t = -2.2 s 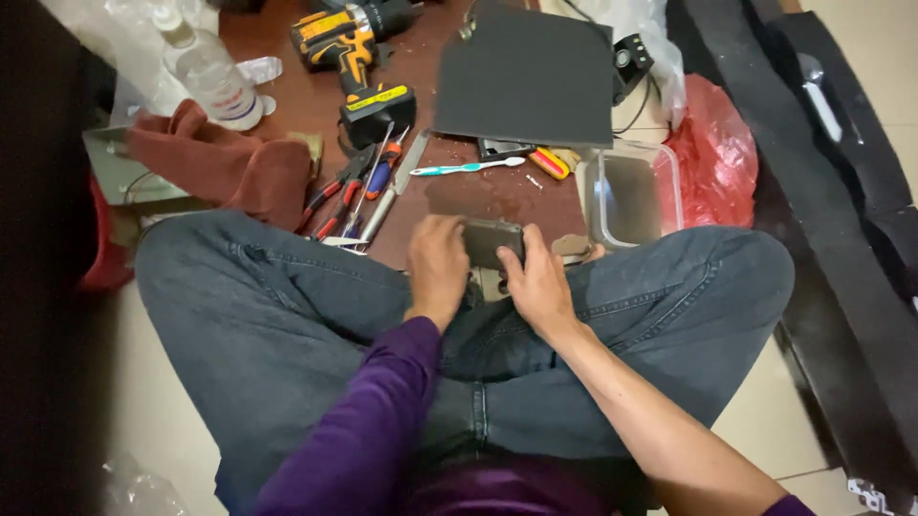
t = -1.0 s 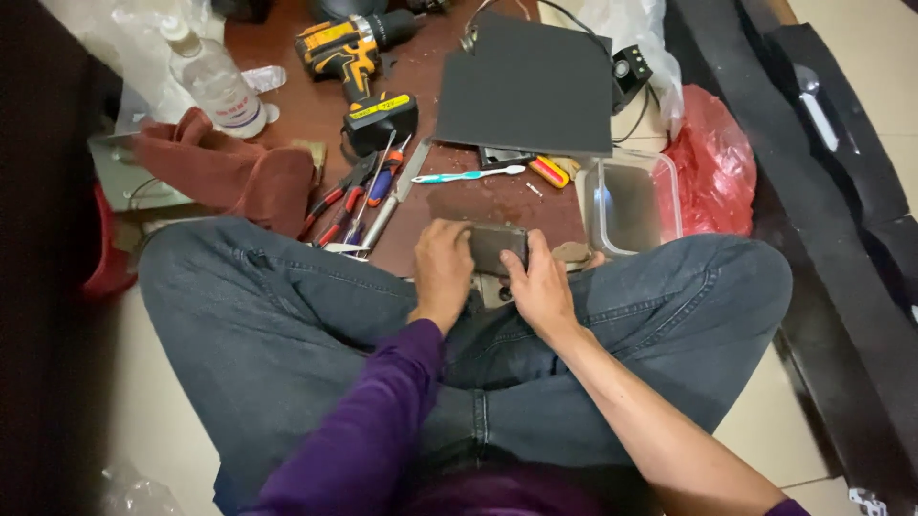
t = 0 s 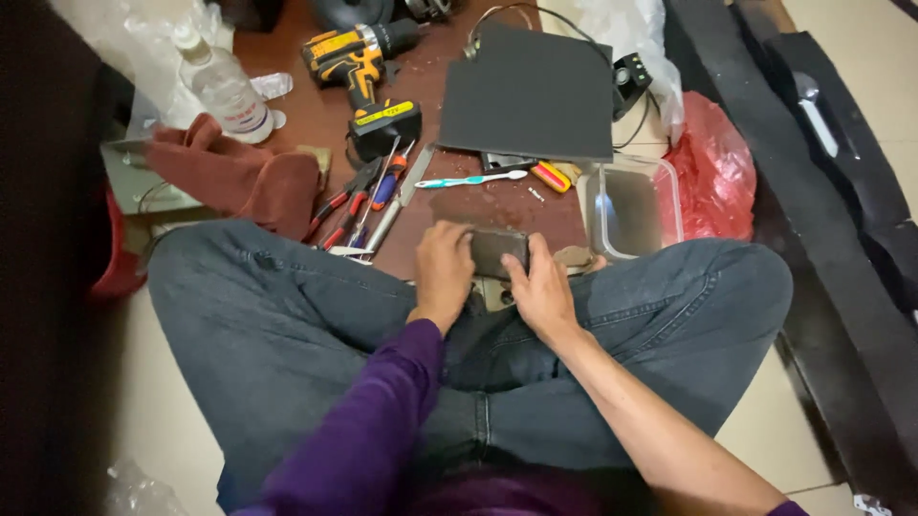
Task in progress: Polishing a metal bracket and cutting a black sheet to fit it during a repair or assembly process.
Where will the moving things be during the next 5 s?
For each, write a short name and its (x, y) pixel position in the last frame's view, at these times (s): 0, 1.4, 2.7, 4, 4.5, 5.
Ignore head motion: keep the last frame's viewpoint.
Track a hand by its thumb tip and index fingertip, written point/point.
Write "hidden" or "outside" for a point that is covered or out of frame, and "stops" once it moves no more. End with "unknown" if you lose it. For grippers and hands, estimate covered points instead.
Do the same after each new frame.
gray rectangular sharpening stone: (493, 252) (486, 248) (463, 254) (463, 255) (462, 252) (469, 253)
left hand: (464, 234)/(472, 232) (487, 276)/(493, 270) (418, 236)/(424, 229) (423, 245)/(438, 235) (467, 259)/(490, 250) (430, 241)/(444, 235)
right hand: (505, 258)/(522, 258) (517, 243)/(528, 244) (495, 249)/(510, 251) (499, 261)/(498, 242) (499, 265)/(497, 239) (498, 256)/(506, 242)

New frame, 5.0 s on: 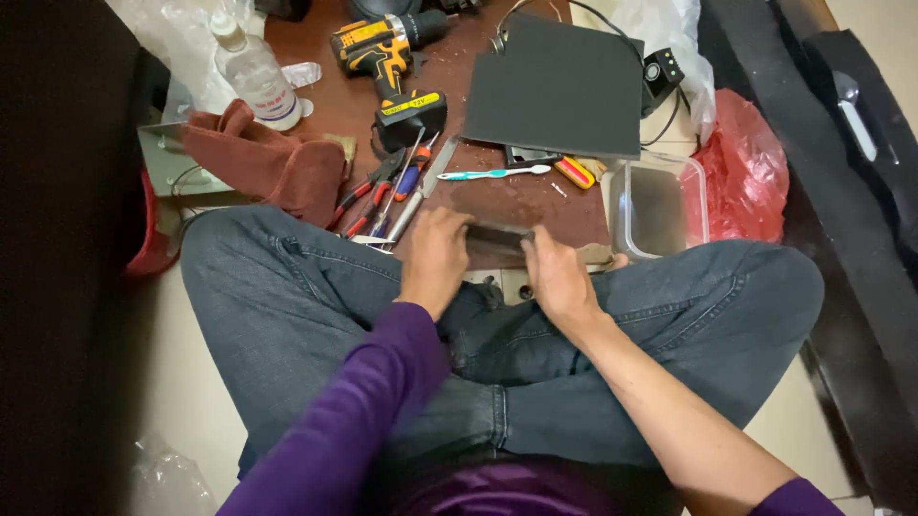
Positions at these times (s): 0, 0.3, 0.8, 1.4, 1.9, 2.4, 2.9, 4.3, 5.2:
gray rectangular sharpening stone: (496, 241) (625, 181) (654, 205) (657, 204) (664, 204) (653, 209) (663, 199) (647, 205) (642, 202)
small dark sandpaper piece: hidden (446, 214) (450, 223) (452, 227) stops
left hand: (459, 227)/(473, 222) (437, 217)/(444, 215) (443, 225)/(450, 220) (447, 228)/(449, 231) (453, 228)/(456, 227) (453, 230)/(455, 230) (449, 228)/(450, 228) stops
right hand: (525, 245)/(534, 232) (633, 210)/(639, 209) (670, 209)/(663, 206) (653, 226)/(663, 222) (691, 200)/(694, 210) (638, 222)/(659, 227) (688, 198)/(693, 214) (641, 219)/(657, 225) (639, 224)/(637, 225)

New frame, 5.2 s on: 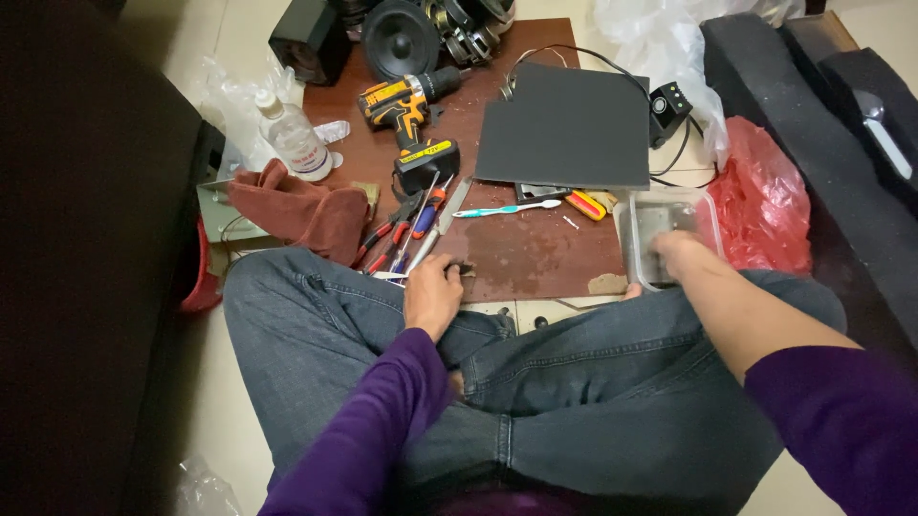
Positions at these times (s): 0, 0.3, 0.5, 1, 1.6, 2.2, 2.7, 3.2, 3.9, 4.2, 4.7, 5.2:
gray rectangular sharpening stone: (657, 229) (665, 229) (659, 235) (655, 237) (661, 236) (685, 203) (656, 214) (661, 213) (688, 203) (676, 218) (681, 214) (681, 211)
right hand: (655, 252)/(654, 253) (690, 220)/(699, 234) (672, 229)/(688, 239) (658, 234)/(667, 240) (664, 236)/(676, 251) (679, 224)/(688, 219) (654, 236)/(659, 234) (654, 228)/(670, 226) (696, 219)/(699, 216) (689, 227)/(684, 238) (676, 219)/(666, 221) (678, 221)/(674, 226)

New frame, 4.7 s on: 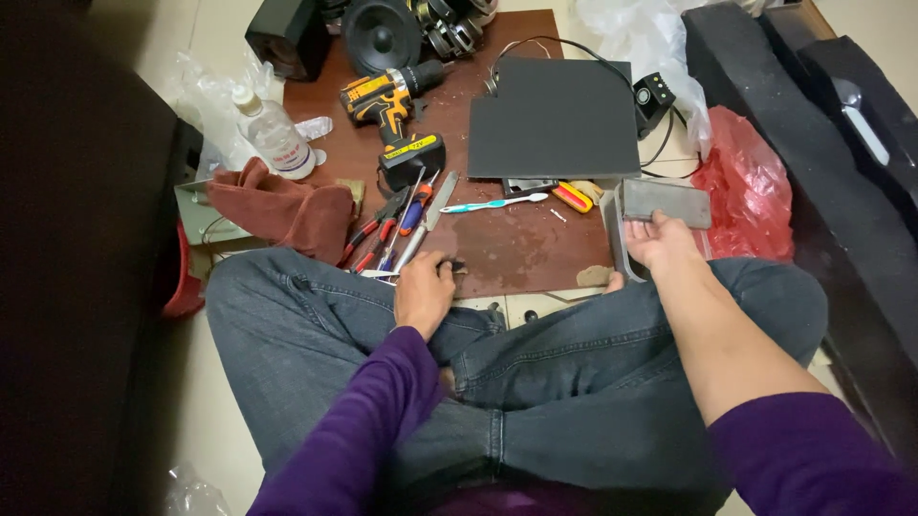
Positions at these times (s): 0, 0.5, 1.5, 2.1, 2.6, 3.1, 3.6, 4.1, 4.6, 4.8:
small dark sandpaper piece: (453, 265) (455, 265) (516, 267) (514, 259) (450, 246) (328, 151) stops
reddish-brown cloth: (284, 208) (284, 208) (284, 208) (284, 208) (284, 208) (269, 206) (360, 238) (412, 262) (458, 247) (458, 248)
left hand: (446, 267)/(450, 264) (446, 266)/(451, 263) (511, 264)/(503, 257) (492, 254)/(491, 258) (448, 249)/(448, 254) (332, 233)/(302, 202) (459, 250)/(449, 257) (495, 280)/(489, 273) (435, 253)/(477, 245) (432, 251)/(474, 247)
right hand: (660, 209)/(651, 211) (663, 210)/(659, 216) (529, 269)/(522, 257) (533, 264)/(530, 256) (503, 265)/(505, 260) (497, 272)/(502, 267) (494, 243)/(473, 246) (494, 252)/(497, 253) (562, 226)/(532, 233) (519, 244)/(508, 250)

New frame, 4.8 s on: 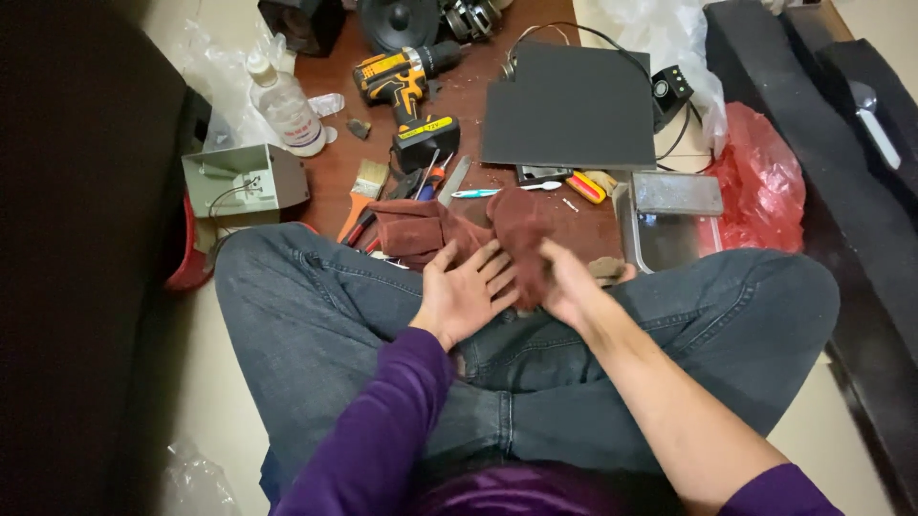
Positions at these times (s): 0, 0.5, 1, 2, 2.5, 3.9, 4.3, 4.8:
reddish-brown cloth: (480, 236) (467, 243) (464, 245) (484, 270) (480, 266) (351, 171) (341, 150) (344, 149)
metal bracket with round hole: (544, 173) (544, 173) (544, 173) (544, 173) (544, 173) (544, 173) (553, 189) (571, 168)
left hand: (456, 238)/(498, 236) (521, 240)/(538, 262) (516, 296)/(509, 300) (501, 283)/(485, 275) (474, 270)/(466, 294) (425, 236)/(407, 216) (354, 166)/(312, 164) (435, 237)/(433, 227)
right hand: (542, 235)/(529, 241) (555, 220)/(556, 248) (511, 247)/(521, 256) (499, 229)/(487, 242) (470, 238)/(477, 229) (530, 250)/(524, 252) (571, 188)/(562, 196) (599, 160)/(603, 171)

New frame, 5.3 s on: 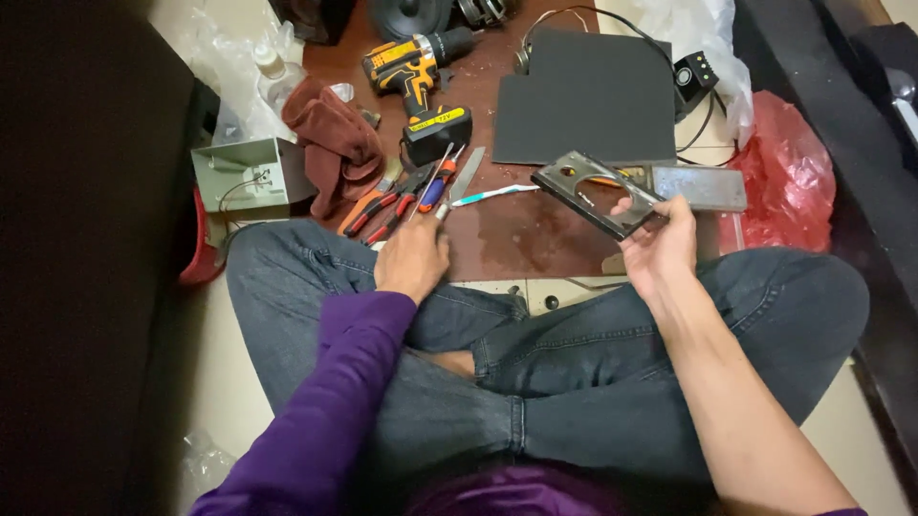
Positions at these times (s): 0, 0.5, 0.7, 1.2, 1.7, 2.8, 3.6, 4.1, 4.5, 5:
reddish-brown cloth: (334, 140) (331, 131) (342, 141) (548, 250) (504, 221) (453, 199) (475, 170) (450, 183) (450, 183) (496, 176)
metal bracket with round hole: (598, 195) (594, 198) (593, 201) (613, 194) (612, 196) (609, 195) (575, 206) (487, 233) (441, 248) (453, 249)
teal and white toothbrush: (499, 192) (499, 192) (499, 192) (499, 192) (499, 174) (470, 141) hidden hidden hidden (440, 181)
left hand: (442, 238)/(439, 233) (368, 180)/(325, 156) (353, 177)/(339, 171) (538, 260)/(541, 249) (489, 223)/(512, 205) (468, 226)/(467, 193) (472, 210)/(488, 186) (472, 245)/(458, 244) (426, 243)/(420, 232) (427, 242)/(425, 235)
right hand: (660, 200)/(649, 202) (652, 207)/(645, 209) (651, 208)/(644, 209) (670, 210)/(660, 211) (670, 209)/(659, 211) (662, 208)/(653, 209) (627, 219)/(616, 212) (531, 260)/(521, 247) (514, 253)/(491, 223) (518, 227)/(535, 212)

